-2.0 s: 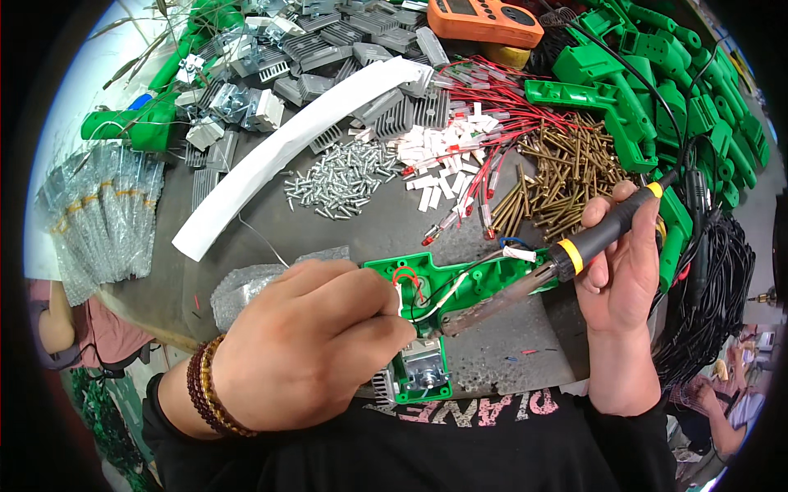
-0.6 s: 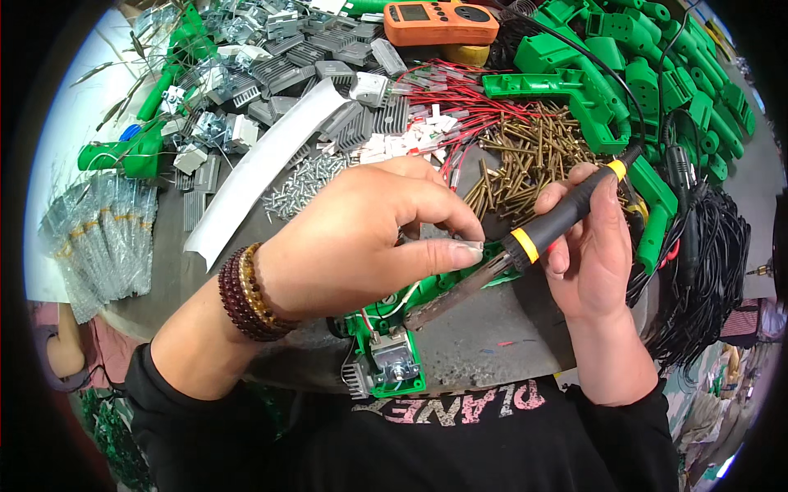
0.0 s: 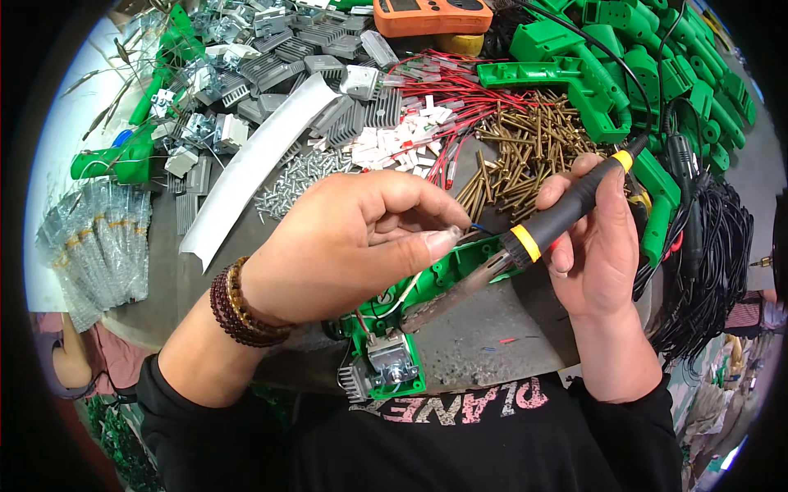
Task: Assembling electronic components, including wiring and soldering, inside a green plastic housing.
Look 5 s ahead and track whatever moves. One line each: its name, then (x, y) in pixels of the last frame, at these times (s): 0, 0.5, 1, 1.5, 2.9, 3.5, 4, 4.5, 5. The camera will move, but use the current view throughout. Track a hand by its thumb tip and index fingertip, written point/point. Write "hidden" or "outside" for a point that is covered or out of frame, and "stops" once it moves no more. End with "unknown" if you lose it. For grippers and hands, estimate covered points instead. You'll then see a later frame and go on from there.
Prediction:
black and yellow soldering iron: (542, 229) (543, 233) (547, 233) (546, 238) (553, 242) (553, 241) (558, 238) (558, 236) (560, 231)
blue wire with white sleeve: (456, 231) (465, 249) (461, 242) (436, 245) (427, 232) (435, 240) (418, 244) (388, 299) (406, 250)
left hand: (442, 247)/(456, 223) (453, 274)/(475, 237) (442, 260)/(461, 237) (418, 236)/(428, 225) (401, 253)/(409, 224) (409, 264)/(415, 237) (407, 262)/(413, 240) (381, 311)/(387, 293) (375, 309)/(382, 303)
right hand: (623, 170)/(580, 162) (629, 172)/(582, 162) (635, 172)/(586, 160) (640, 177)/(591, 162) (656, 189)/(604, 166) (651, 185)/(601, 164) stops

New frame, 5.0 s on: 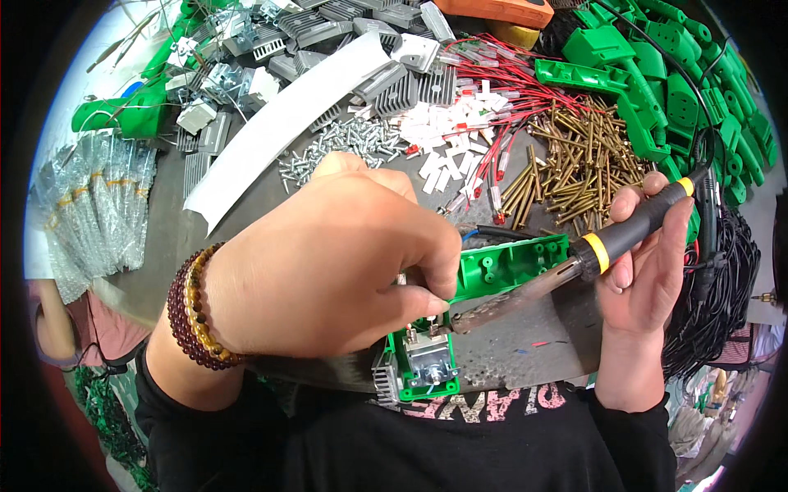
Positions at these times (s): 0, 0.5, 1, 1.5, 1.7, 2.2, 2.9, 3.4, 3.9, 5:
black and yellow soldering iron: (613, 241) (612, 242) (721, 222) outside outside (616, 8) (598, 9) stops
blue wire with white sleeve: (461, 241) (448, 259) (454, 263) (445, 254) (447, 249) (452, 250) (462, 254) (457, 263) stops
left hand: (417, 303)/(427, 297) (417, 319)/(417, 308) (421, 322)/(424, 315) (423, 319)/(423, 311) (421, 317)/(422, 310) (426, 316)/(431, 310) (427, 319)/(431, 312) (413, 321)/(426, 316) (412, 320)/(428, 312) (411, 329)/(418, 328)
right hand: (689, 205)/(650, 179) (685, 204)/(646, 179) (764, 234)/(743, 175) outside (660, 5)/outside (632, 36)/(633, 2) (472, 380)/(448, 365) (465, 385)/(448, 369) (459, 380)/(424, 372) (456, 385)/(423, 381)

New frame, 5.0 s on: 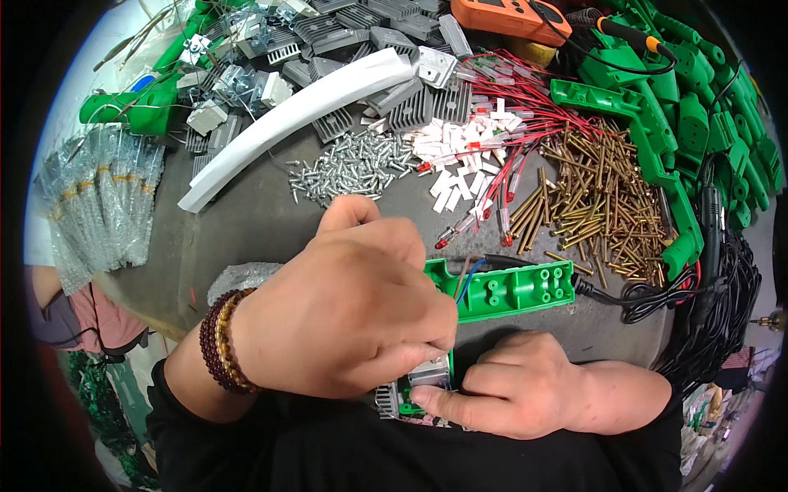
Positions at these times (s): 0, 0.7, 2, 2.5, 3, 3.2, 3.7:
blue wire with white sleeve: (462, 289) (468, 286) (452, 310) (444, 324) (441, 328) stops
left hand: (415, 347)/(422, 347) (436, 353)/(427, 335) (395, 363)/(397, 356) (396, 357)/(390, 362) (384, 352)/(395, 356) (383, 358)/(396, 364) (376, 356)/(396, 362)

